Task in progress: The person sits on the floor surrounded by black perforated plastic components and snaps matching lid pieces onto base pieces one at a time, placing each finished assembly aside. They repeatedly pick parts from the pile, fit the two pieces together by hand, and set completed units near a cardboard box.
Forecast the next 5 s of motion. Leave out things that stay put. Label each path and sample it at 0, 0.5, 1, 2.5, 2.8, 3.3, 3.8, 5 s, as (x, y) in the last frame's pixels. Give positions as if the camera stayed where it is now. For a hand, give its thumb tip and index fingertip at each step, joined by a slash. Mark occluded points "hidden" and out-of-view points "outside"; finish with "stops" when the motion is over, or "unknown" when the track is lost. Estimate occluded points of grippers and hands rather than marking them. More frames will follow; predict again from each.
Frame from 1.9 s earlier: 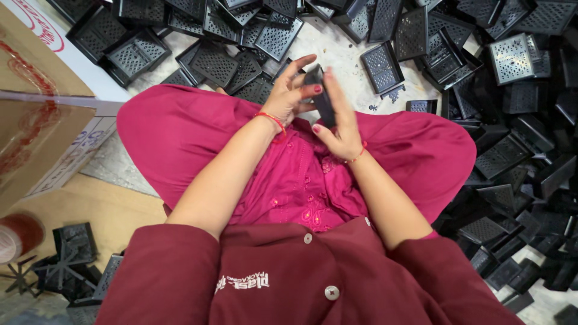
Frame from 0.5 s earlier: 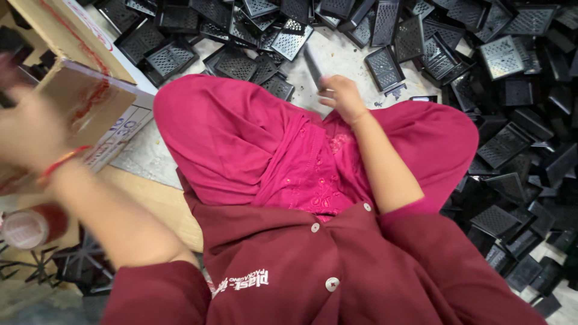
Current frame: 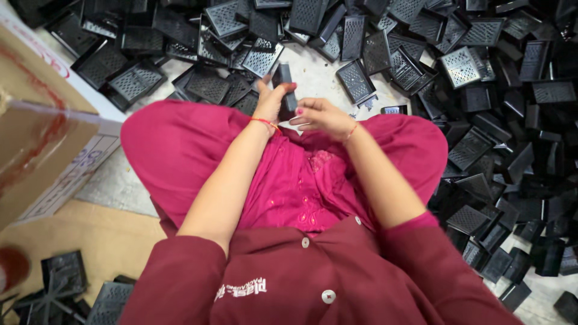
black perforated plastic lid: (286, 88) (300, 100) (310, 94) (301, 88) (305, 92) (35, 47) hidden hidden
black perforated plastic base: (353, 37) (345, 36) (318, 95) (304, 87) (308, 95) (39, 60) hidden hidden
black perforated plastic base: hidden hidden (306, 59) (306, 59) (306, 59) (306, 59) (306, 59) (288, 76)
left hand: (296, 85)/(272, 71) (301, 93)/(289, 71) (313, 103)/(313, 72) (288, 82)/(291, 70) (289, 76)/(286, 74) (81, 78)/(75, 69) (40, 79)/(5, 60) (291, 67)/(285, 63)
right hand: (299, 102)/(291, 100) (333, 52)/(356, 26) (323, 101)/(319, 76) (315, 110)/(324, 90) (313, 110)/(324, 91) (310, 105)/(305, 100) (304, 109)/(299, 103) (293, 101)/(295, 98)

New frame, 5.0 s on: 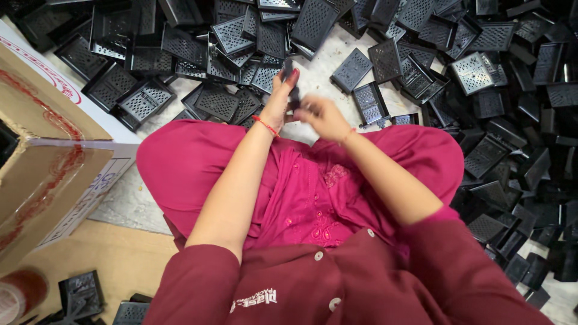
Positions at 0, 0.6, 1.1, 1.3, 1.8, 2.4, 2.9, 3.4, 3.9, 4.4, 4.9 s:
black perforated plastic base: (291, 86) (293, 107) (294, 109) (302, 108) (313, 119) (310, 118) (307, 114) (311, 117) (308, 120) (314, 114) (311, 104)
black perforated plastic lid: (314, 23) (309, 16) (309, 73) (314, 94) (322, 115) (315, 118) (311, 114) (314, 116) (311, 119) (318, 112) (314, 101)
left hand: (295, 78)/(287, 73) (298, 76)/(300, 83) (299, 76)/(294, 78) (303, 82)/(298, 78) (313, 111)/(314, 90) (309, 112)/(313, 89) (308, 112)/(306, 85) (313, 119)/(312, 87) (311, 124)/(308, 90) (312, 121)/(314, 88) (298, 98)/(301, 79)
right hand: (297, 112)/(300, 109) (299, 37)/outside (320, 77)/(327, 72) (326, 102)/(323, 88) (323, 126)/(323, 102) (322, 128)/(317, 107) (323, 129)/(316, 109) (325, 129)/(318, 108) (322, 132)/(314, 113) (326, 129)/(319, 106) (319, 128)/(328, 100)

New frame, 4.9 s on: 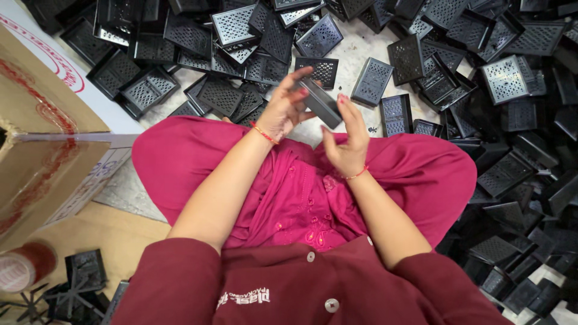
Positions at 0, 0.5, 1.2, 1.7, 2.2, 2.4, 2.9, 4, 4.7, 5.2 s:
black perforated plastic base: (318, 71) (318, 71) (313, 68) (327, 75) (449, 97) (412, 92) (394, 90) (332, 115) (328, 123) (330, 123)
black perforated plastic lid: (372, 81) (372, 81) (372, 81) (372, 81) (372, 81) (372, 81) (349, 79) (319, 127) (320, 131) (323, 131)
left hand: (306, 95)/(311, 73) (292, 81)/(304, 79) outside (135, 124)/(119, 106) (347, 117)/(344, 92) (363, 100)/(358, 72) (349, 76)/(342, 49) (329, 104)/(334, 83) (331, 111)/(333, 88) (330, 115)/(332, 89)
right hand: (325, 129)/(336, 101) (331, 120)/(336, 103) (311, 87)/(325, 55) (336, 76)/(337, 63) (475, 111)/(471, 78) (442, 92)/(435, 67) (411, 86)/(407, 66) (344, 122)/(340, 98) (337, 132)/(335, 107) (338, 130)/(335, 102)

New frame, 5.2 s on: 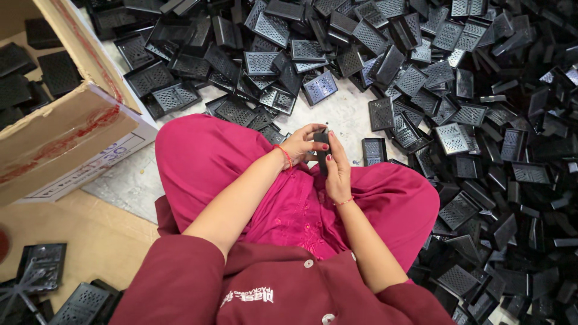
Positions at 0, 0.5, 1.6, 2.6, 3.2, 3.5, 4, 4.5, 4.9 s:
black perforated plastic base: (323, 152) (322, 155) (315, 136) (314, 135) (321, 151) (40, 56) hidden hidden hidden
black perforated plastic lid: (321, 152) (320, 155) (316, 135) (314, 135) (320, 158) (22, 71) hidden hidden hidden
left hand: (323, 147)/(326, 128) (323, 149)/(324, 130) (308, 122)/(310, 120) (311, 114)/(306, 123) (324, 143)/(314, 133) (75, 103)/(28, 69) (155, 89)/(138, 72) (265, 80)/(266, 74) (278, 115)/(283, 109)
right hand: (330, 157)/(330, 135) (329, 157)/(327, 137) (322, 153)/(334, 136) (325, 144)/(326, 137) (348, 134)/(334, 139) (326, 137)/(319, 136) (309, 153)/(308, 149) (297, 165)/(306, 143) (291, 166)/(300, 147)

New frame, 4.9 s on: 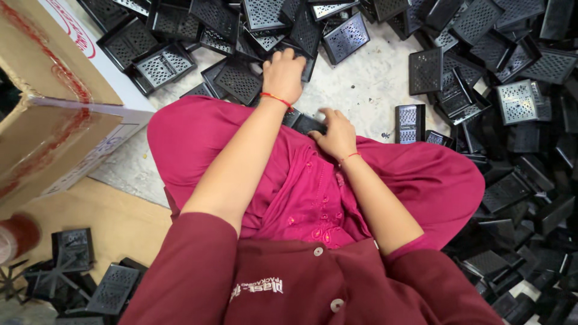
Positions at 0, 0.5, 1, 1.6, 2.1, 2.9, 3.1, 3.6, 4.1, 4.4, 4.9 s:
black perforated plastic lid: (309, 125) (351, 108) (348, 134) (357, 139) (351, 137) (347, 117) (343, 115) (343, 121) hidden hidden hidden
black perforated plastic base: (294, 61) (324, 71) (340, 141) (348, 137) (346, 135) (345, 117) (342, 116) (344, 122) hidden hidden hidden
left hand: (294, 73)/(300, 65) (311, 66)/(314, 49) (347, 112)/(343, 99) (342, 126)/(349, 91) (344, 132)/(351, 96) (321, 97)/(333, 82) (319, 94)/(330, 82) (340, 91)/(325, 92) outside (208, 55)/(199, 34) (309, 98)/(305, 87)
right hand: (310, 134)/(321, 111) (357, 99)/(356, 83) (348, 117)/(359, 95) (352, 141)/(356, 119) (354, 142)/(356, 119) (352, 136)/(376, 111) (355, 132)/(367, 114) (362, 112)/(354, 108) (326, 131)/(328, 123) (326, 135)/(327, 126) (330, 126)/(346, 98)

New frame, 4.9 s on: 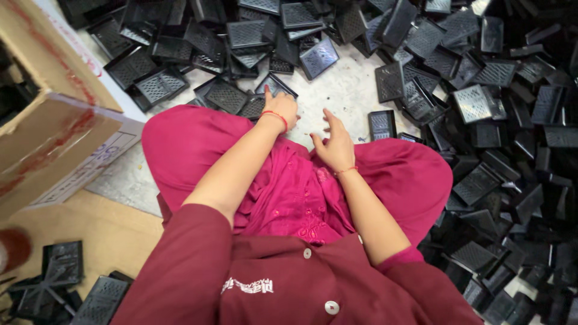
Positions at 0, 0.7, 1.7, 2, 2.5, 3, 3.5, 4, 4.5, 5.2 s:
black plastic base tray: (275, 89) (316, 119) (295, 93) (294, 94) (297, 94) (103, 143) (102, 214) (101, 273) stops
black perforated plastic lid: hidden hidden (346, 83) (355, 89) (356, 106) (363, 118) (349, 110) (346, 114) (336, 110) (324, 119)
black perforated plastic base: hidden hidden hidden hidden hidden hidden hidden (251, 66) (314, 96) (313, 120)
left hand: (294, 116)/(290, 107) (325, 116)/(302, 86) (279, 79)/(304, 64) (279, 81)/(305, 68) (288, 77)/(312, 68) (116, 139)/(100, 107) (133, 154)/(98, 136) (258, 78)/(229, 41) (312, 109)/(312, 88) (318, 114)/(320, 94)
right hand: (313, 135)/(325, 110) (319, 136)/(323, 130) (340, 94)/(351, 79) (334, 98)/(360, 72) (354, 106)/(359, 95) (401, 117)/(377, 92) (380, 111)/(366, 92) (372, 109)/(350, 95) (328, 126)/(337, 101) (328, 131)/(329, 109)

